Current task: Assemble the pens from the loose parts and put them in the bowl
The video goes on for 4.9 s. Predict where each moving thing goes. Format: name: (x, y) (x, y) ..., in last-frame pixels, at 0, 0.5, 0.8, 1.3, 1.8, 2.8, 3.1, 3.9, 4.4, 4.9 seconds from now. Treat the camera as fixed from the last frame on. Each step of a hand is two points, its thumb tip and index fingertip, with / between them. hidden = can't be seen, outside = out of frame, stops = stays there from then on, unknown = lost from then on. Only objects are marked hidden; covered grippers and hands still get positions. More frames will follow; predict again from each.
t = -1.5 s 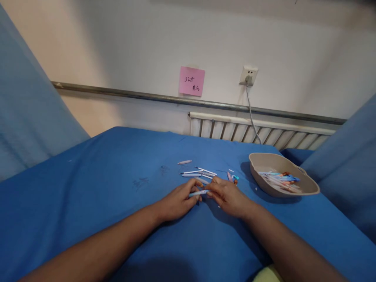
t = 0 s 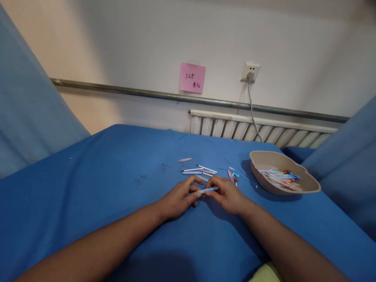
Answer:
light blue pen with grey grip: (206, 190) (206, 190) (204, 192) (207, 185) (199, 185) (207, 178) (206, 182) (205, 182) (197, 174) (205, 185)
left hand: (203, 194)/(204, 187) (204, 191)/(203, 186) (203, 198)/(206, 190) (202, 185)/(198, 193) (201, 189)/(202, 182) (202, 189)/(203, 188) (201, 192)/(201, 193) (205, 192)/(206, 192) (197, 179)/(200, 181) (204, 191)/(206, 195)
right hand: (205, 193)/(206, 192) (205, 192)/(207, 193) (205, 191)/(208, 195) (208, 188)/(209, 189) (209, 186)/(212, 192) (220, 172)/(209, 175) (217, 171)/(207, 178) (211, 180)/(208, 176) (236, 186)/(236, 188) (228, 190)/(225, 184)

